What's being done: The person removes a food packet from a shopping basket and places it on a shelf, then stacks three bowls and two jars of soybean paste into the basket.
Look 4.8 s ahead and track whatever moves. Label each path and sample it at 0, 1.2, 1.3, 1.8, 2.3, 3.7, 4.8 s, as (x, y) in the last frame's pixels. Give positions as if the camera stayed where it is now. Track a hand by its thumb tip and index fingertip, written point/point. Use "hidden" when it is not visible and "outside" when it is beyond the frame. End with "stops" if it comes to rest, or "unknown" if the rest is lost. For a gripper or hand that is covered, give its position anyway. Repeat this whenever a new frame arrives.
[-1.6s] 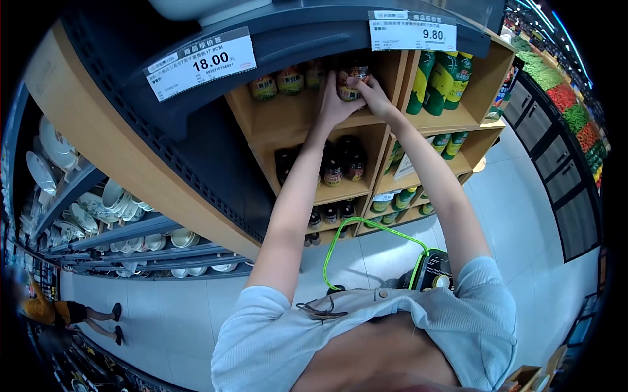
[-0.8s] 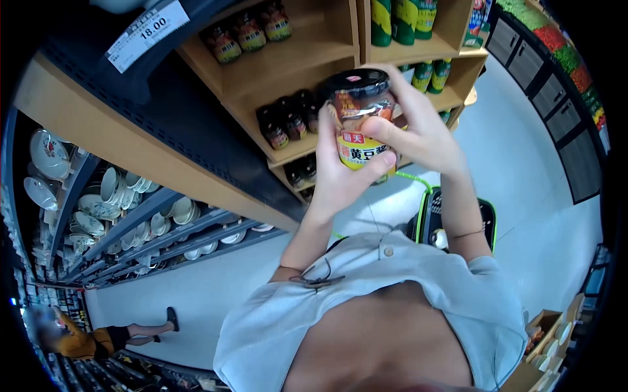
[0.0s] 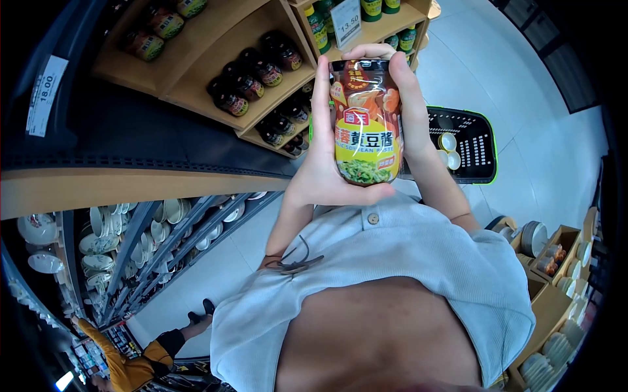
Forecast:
soybean paste jar with black lid and yellow-orange label: (366, 122) (448, 193) (475, 213) (534, 253) (556, 204) (570, 244) (568, 225)
left hand: (393, 188)/(322, 62) (421, 211)/(434, 160) (444, 225)/(464, 184) (503, 259)/(537, 231) (526, 217)/(560, 184) (548, 248)/(580, 235) (547, 234)/(575, 208)
right hand: (393, 56)/(355, 57) (488, 210)/(478, 164) (509, 232)/(509, 192) (548, 264)/(559, 240) (569, 219)/(572, 194) (578, 257)/(583, 235) (576, 239)/(582, 222)

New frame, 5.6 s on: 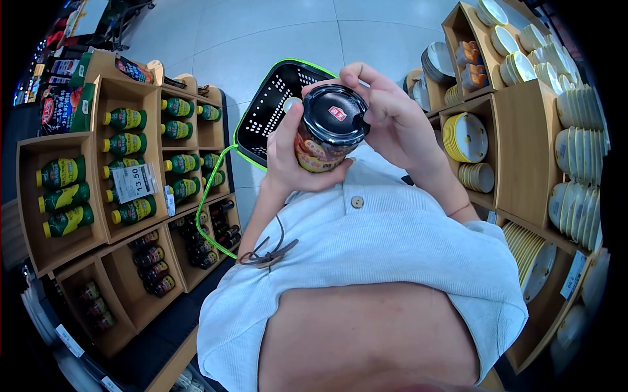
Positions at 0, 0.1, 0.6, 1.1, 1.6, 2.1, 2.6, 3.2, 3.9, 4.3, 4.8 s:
soybean paste jar with black lid and yellow-orange label: (329, 129) (329, 127) (329, 117) (328, 118) (331, 123) (318, 123) (330, 121) (343, 121) (350, 107) (353, 112) (364, 108)
left hand: (346, 158)/(296, 100) (348, 158)/(296, 91) (349, 153)/(295, 77) (349, 153)/(291, 78) (348, 167)/(296, 70) (325, 137)/(276, 76) (349, 176)/(277, 83) (363, 177)/(300, 77) (365, 161)/(337, 97) (362, 162)/(345, 107) (361, 163)/(356, 117)
right hand: (363, 109)/(351, 81) (363, 103)/(351, 78) (366, 86)/(350, 65) (363, 87)/(342, 64) (374, 90)/(321, 52) (342, 63)/(313, 79) (346, 64)/(303, 86) (353, 74)/(312, 89) (368, 61)/(303, 80) (372, 65)/(312, 84) (385, 62)/(326, 78)

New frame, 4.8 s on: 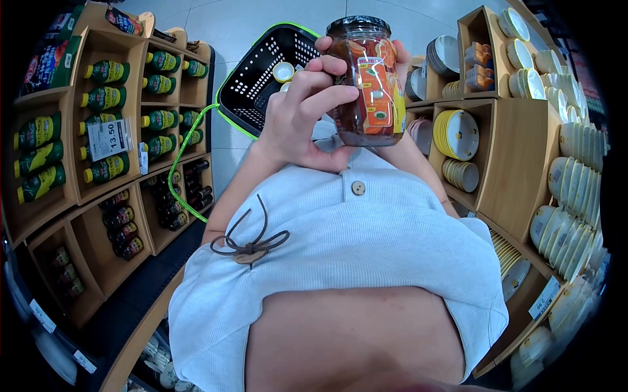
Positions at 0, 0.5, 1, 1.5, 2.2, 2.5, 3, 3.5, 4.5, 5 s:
soybean paste jar with black lid and yellow-orange label: (366, 82) (381, 82) (378, 83) (371, 83) (366, 82) (366, 81) (367, 83) (366, 82) (363, 84) (363, 89)
left hand: (351, 142)/(356, 90) (369, 138)/(377, 82) (379, 142)/(364, 76) (375, 141)/(346, 72) (355, 127)/(333, 68) (352, 117)/(337, 68) (340, 118)/(345, 73) (342, 122)/(349, 71) (346, 131)/(346, 73) (358, 140)/(336, 77)
right hand: (399, 39)/(329, 42) (407, 46)/(348, 41) (413, 49)/(354, 42) (414, 54)/(346, 43) (408, 53)/(344, 44) (401, 50)/(343, 45) (394, 53)/(345, 50) (390, 52)/(343, 50) (393, 58)/(350, 53) (406, 63)/(355, 56)

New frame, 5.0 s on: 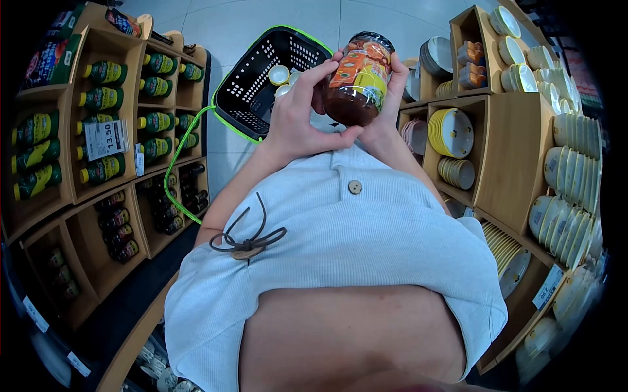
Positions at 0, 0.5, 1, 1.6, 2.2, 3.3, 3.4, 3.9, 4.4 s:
soybean paste jar with black lid and yellow-orange label: (359, 79) (354, 81) (356, 82) (358, 85) (359, 86) (358, 92) stops
left hand: (356, 129)/(333, 66) (347, 131)/(324, 70) (343, 132)/(324, 72) (344, 128)/(325, 74) (339, 117)/(325, 77) (329, 110)/(335, 79) (330, 111)/(337, 79) (331, 120)/(342, 79) (336, 128)/(344, 79)
right hand: (400, 54)/(351, 49) (398, 55)/(349, 52) (398, 56)/(351, 53) (399, 59)/(355, 55) (396, 61)/(354, 57) (390, 66)/(354, 67) (391, 66)/(355, 67) (390, 69)/(358, 70) (390, 69)/(359, 70)

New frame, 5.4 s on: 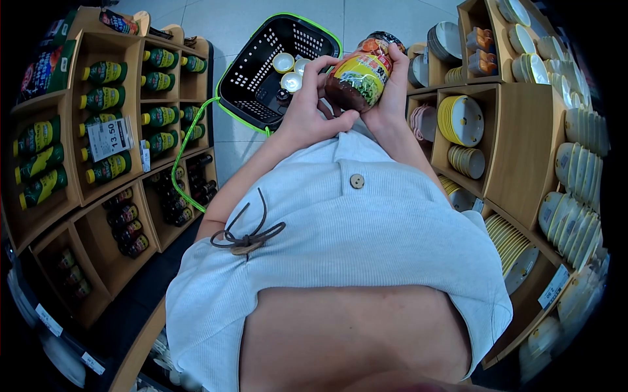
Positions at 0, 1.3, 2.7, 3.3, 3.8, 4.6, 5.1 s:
soybean paste jar with black lid and yellow-orange label: (364, 73) (375, 80) (334, 81) (304, 71) (326, 79) (398, 67) (366, 49)
left hand: (353, 116)/(336, 62) (344, 103)/(346, 70) (301, 96)/(309, 73) (286, 104)/(279, 60) (322, 110)/(304, 70) (374, 73)/(380, 53) (332, 47)/(336, 46)
right hand: (398, 46)/(361, 50) (408, 52)/(368, 58) (365, 49)/(330, 59) (332, 44)/(301, 52) (354, 54)/(326, 64) (416, 53)/(394, 55) (381, 29)/(360, 37)

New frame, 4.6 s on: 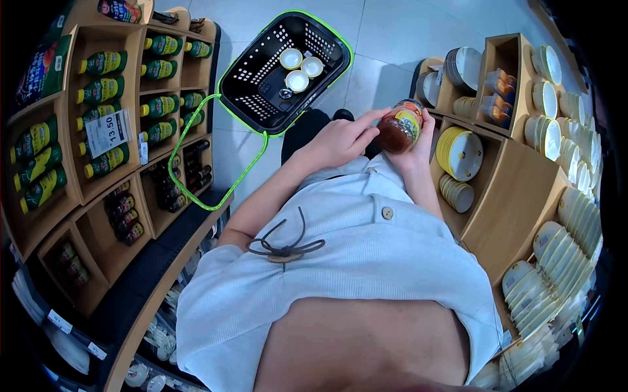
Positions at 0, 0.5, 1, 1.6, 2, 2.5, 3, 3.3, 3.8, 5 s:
soybean paste jar with black lid and yellow-orange label: (401, 126) (373, 95) (319, 87) (307, 76) (274, 66) (270, 74) (278, 72) (280, 72) (285, 72) (282, 64)
left hand: (374, 134)/(386, 111) (337, 90)/(341, 88) (320, 70)/(331, 77) (306, 71)/(313, 66) (265, 73)/(277, 69) (263, 67)/(266, 69) (273, 68)/(274, 70) (276, 70)/(277, 71) (284, 71)/(281, 70) (276, 92)/(276, 90)
right hand: (425, 109)/(401, 108) (395, 75)/(370, 79) (323, 80)/(329, 77) (308, 74)/(315, 66) (282, 80)/(276, 60) (273, 79)/(263, 65) (280, 77)/(274, 66) (284, 76)/(277, 65) (289, 77)/(284, 65) (305, 94)/(307, 89)

